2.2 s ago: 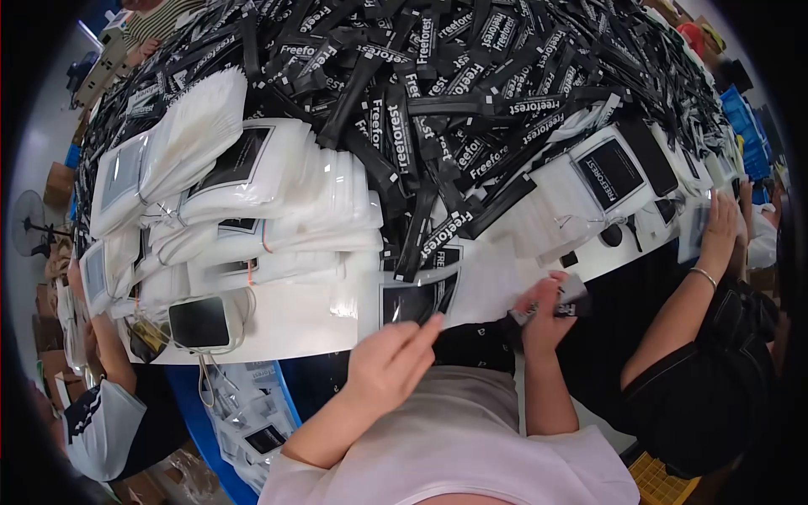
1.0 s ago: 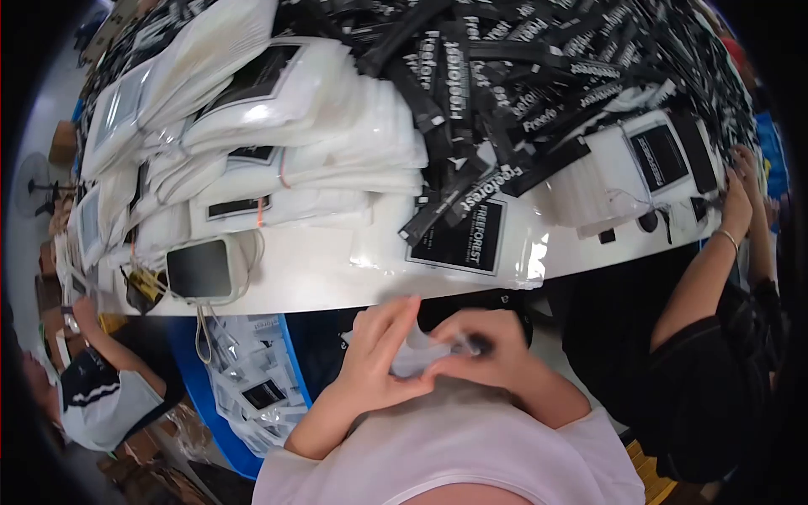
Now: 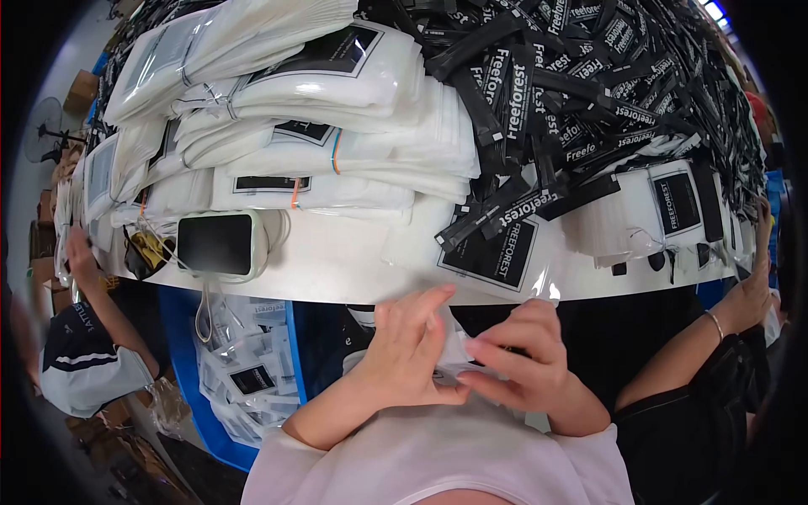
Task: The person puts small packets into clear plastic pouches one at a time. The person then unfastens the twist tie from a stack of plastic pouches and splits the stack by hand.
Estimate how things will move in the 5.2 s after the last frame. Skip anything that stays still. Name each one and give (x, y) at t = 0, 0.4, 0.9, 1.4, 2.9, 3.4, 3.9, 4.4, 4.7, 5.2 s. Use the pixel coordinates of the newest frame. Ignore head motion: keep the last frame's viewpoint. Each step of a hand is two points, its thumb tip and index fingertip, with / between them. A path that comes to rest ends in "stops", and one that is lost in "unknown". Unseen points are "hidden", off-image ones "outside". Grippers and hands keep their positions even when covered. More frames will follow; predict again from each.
clear plastic pouch with black label: (436, 343) (430, 339) (422, 329) (423, 346) hidden hidden hidden hidden hidden hidden
clear plastic pouch with black label: (497, 252) (497, 252) (497, 252) (497, 252) (487, 281) (468, 297) (393, 334) (415, 351) (432, 338) (445, 339)
black and white packets: hidden hidden hidden hidden (658, 234) (587, 295) (499, 343) (483, 346) (580, 332) (480, 351)
left hand: (467, 375)/(449, 303) (460, 369)/(447, 299) (434, 348)/(388, 248) (411, 351)/(418, 332) (477, 340)/(504, 312) (464, 366)/(497, 332) (460, 371)/(465, 323) (439, 365)/(443, 306) (459, 369)/(423, 280) (468, 378)/(428, 286)
right hand: (466, 370)/(465, 337) (457, 365)/(462, 350) (458, 344)/(458, 325) (444, 353)/(439, 340) (674, 237)/(659, 226) (564, 294)/(564, 288) (460, 347)/(466, 329) (443, 363)/(458, 341) (599, 334)/(530, 334) (467, 372)/(489, 311)

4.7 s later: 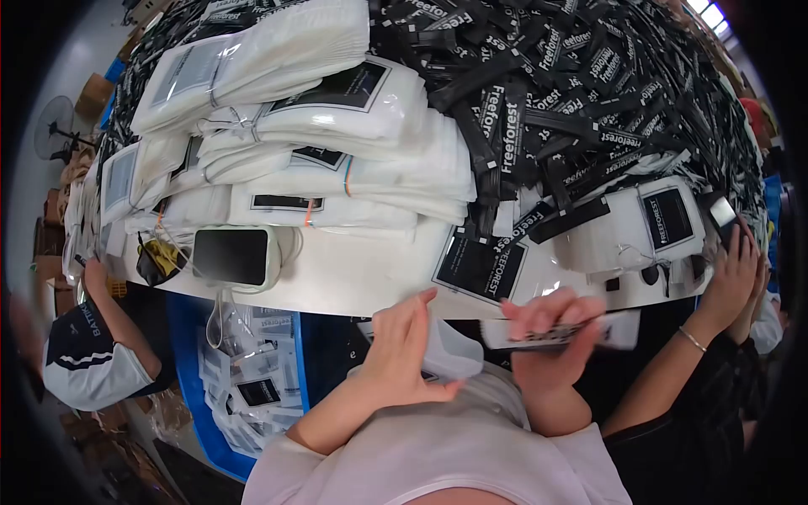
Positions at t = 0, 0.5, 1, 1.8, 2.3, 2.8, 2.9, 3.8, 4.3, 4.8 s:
clear plastic pouch with black label: (490, 268) (490, 268) (490, 268) (490, 268) (488, 280) (499, 289) (499, 294) (444, 345) (439, 337) (448, 337)
black and white packets: (562, 332) (474, 354) hidden hidden hidden hidden hidden hidden hidden hidden
black and white packets: hidden hidden hidden (518, 270) (519, 251) (617, 317) (601, 314) (501, 372) (575, 323) (506, 364)
left hand: (457, 376)/(424, 291) (465, 384)/(428, 294) (444, 356)/(430, 294) (366, 394)/(367, 351) (488, 323)/(498, 299) (491, 329)/(505, 312) (490, 335)/(507, 313) (466, 383)/(489, 323) (459, 373)/(451, 300) (474, 384)/(439, 288)
right hand: (578, 333)/(517, 335) (462, 373)/(482, 317) (462, 336)/(471, 311) (521, 267)/(518, 257) (529, 258)/(527, 245) (613, 294)/(624, 295) (596, 291)/(601, 288) (469, 368)/(475, 359) (565, 331)/(548, 335) (469, 365)/(507, 287)

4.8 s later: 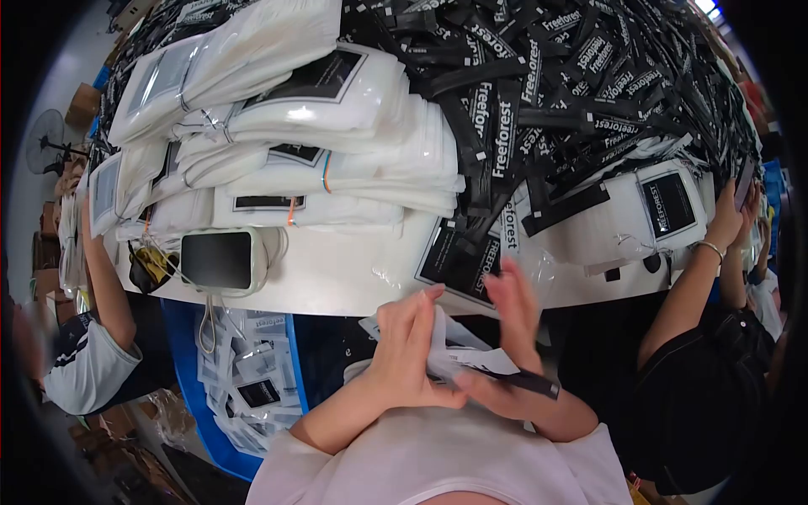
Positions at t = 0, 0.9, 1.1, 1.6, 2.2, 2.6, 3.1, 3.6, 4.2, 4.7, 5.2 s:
clear plastic pouch with black label: (436, 341) (446, 353) (439, 351) (442, 352) (382, 382) hidden hidden hidden hidden hidden hidden
clear plastic pouch with black label: (473, 263) (473, 263) (473, 263) (473, 263) (473, 263) (473, 263) (478, 271) (481, 295) (417, 327) (426, 349) (439, 346)
black and white packets: (510, 227) (510, 227) (510, 227) (510, 227) (510, 227) (510, 226) (618, 313) (595, 325) (500, 360) (485, 335) (517, 339)
left hand: (468, 385)/(425, 289) (457, 380)/(438, 281) (444, 375)/(426, 277) (448, 360)/(423, 274) (335, 393)/(356, 372) (361, 375)/(354, 340) (476, 318)/(495, 294) (495, 348)/(523, 325) (470, 364)/(485, 301) (446, 378)/(451, 309) (470, 383)/(422, 293)
right hand: (460, 370)/(497, 287) (458, 378)/(471, 362) (458, 372)/(460, 356) (466, 361)/(460, 345) (442, 365)/(433, 347) (508, 241)/(489, 226) (602, 289)/(604, 281) (599, 315)/(583, 324) (468, 358)/(469, 341) (472, 340)/(485, 336) (506, 331)/(462, 298)

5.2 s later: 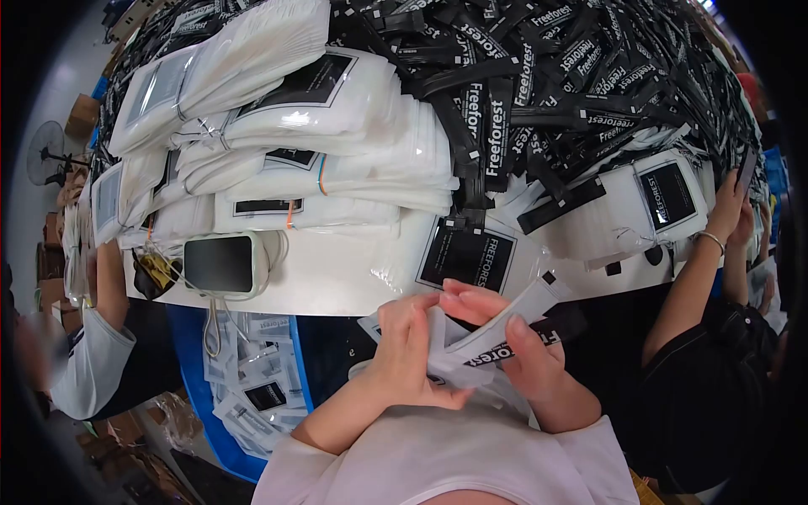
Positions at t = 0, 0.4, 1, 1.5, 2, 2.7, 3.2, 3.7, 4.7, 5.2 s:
clear plastic pouch with black label: (436, 343) (435, 340) (429, 339) (444, 329) (395, 367) hidden hidden hidden hidden hidden
clear plastic pouch with black label: (477, 260) (477, 260) (477, 260) (477, 260) (477, 260) (479, 264) (476, 275) (476, 274) (401, 323) (433, 342)
black and white packets: (511, 335) (490, 343) hidden hidden hidden hidden hidden hidden hidden hidden
black and white packets: hidden hidden hidden hidden hidden (518, 215) (601, 249) (596, 276) (481, 365) (489, 333)
left hand: (470, 381)/(417, 291) (467, 381)/(422, 285) (440, 360)/(401, 264) (441, 349)/(437, 325) (357, 376)/(372, 365) (491, 323)/(510, 291) (488, 323)/(506, 294) (479, 313)/(507, 280) (472, 359)/(474, 319) (451, 357)/(455, 298)
right hand: (500, 327)/(456, 295) (465, 357)/(466, 296) (459, 359)/(450, 341) (458, 340)/(468, 294) (438, 356)/(429, 339) (536, 225)/(520, 201) (578, 251)/(595, 245) (592, 251)/(584, 256) (464, 362)/(453, 323) (462, 348)/(475, 328)

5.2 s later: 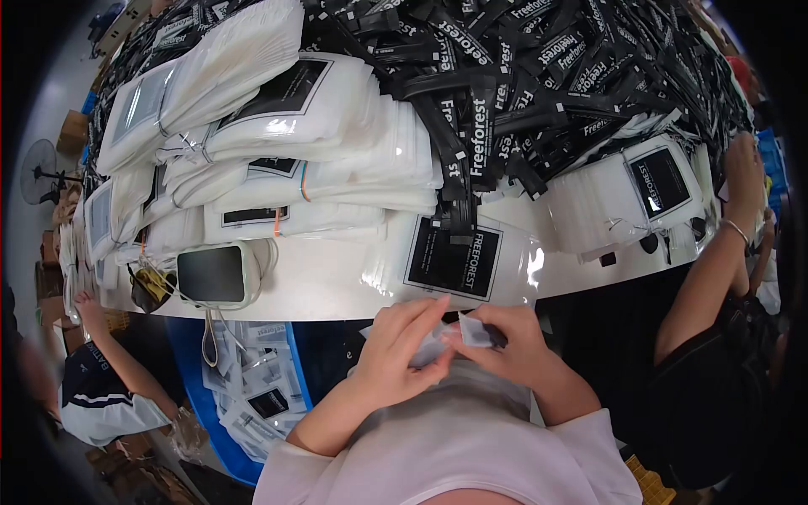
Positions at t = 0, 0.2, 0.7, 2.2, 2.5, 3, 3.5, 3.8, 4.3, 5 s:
clear plastic pouch with black label: (423, 343) (430, 340) (435, 345) (431, 369) (281, 387) hidden hidden hidden hidden hidden
black and white packets: (480, 332) (575, 305) (484, 346) hidden hidden hidden hidden hidden hidden hidden
left hand: (443, 357)/(442, 299) (451, 360)/(432, 289) (467, 380)/(414, 289) (419, 375)/(423, 347) (290, 407)/(282, 379) (432, 315)/(440, 270) (465, 199)/(449, 133) (484, 180)/(472, 127) (481, 161)/(476, 113) (473, 160)/(468, 119)
right hand: (453, 348)/(465, 327) (565, 307)/(553, 313) (459, 355)/(471, 276) (427, 370)/(427, 355) (431, 319)/(435, 270) (451, 202)/(431, 154) (451, 102)/(427, 57) (442, 66)/(420, 37) outside outside

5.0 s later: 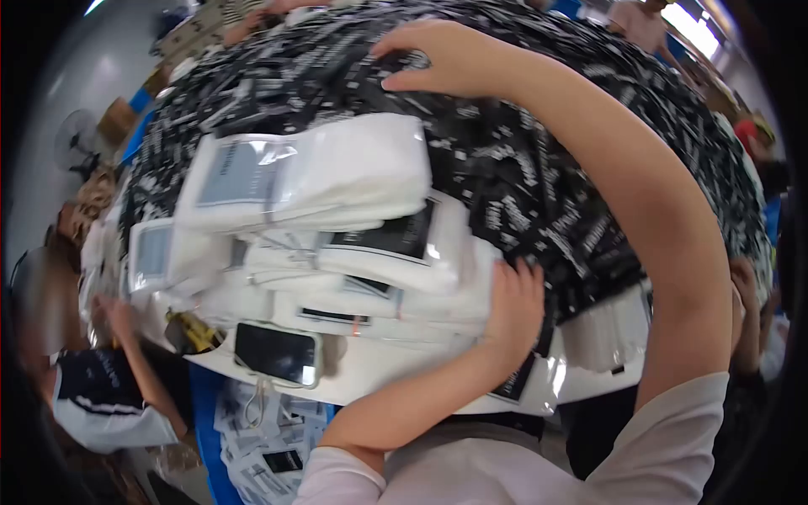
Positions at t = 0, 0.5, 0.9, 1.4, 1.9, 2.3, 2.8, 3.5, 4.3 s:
left hand: (530, 297)/(530, 262) (527, 352)/(529, 321) (525, 363)/(535, 329) (522, 324)/(531, 294) (536, 309)/(549, 278) (546, 280)/(557, 252) (534, 335)/(549, 306) (485, 380)/(492, 357) (507, 405)/(519, 389)
right hand: (392, 90)/(381, 55) (564, 358)/(568, 341) (549, 309)/(548, 281) (547, 245)/(548, 221) (576, 244)/(562, 220) (569, 265)/(562, 226) (644, 292)/(643, 271) (575, 363)/(585, 362) (601, 400)/(597, 398)

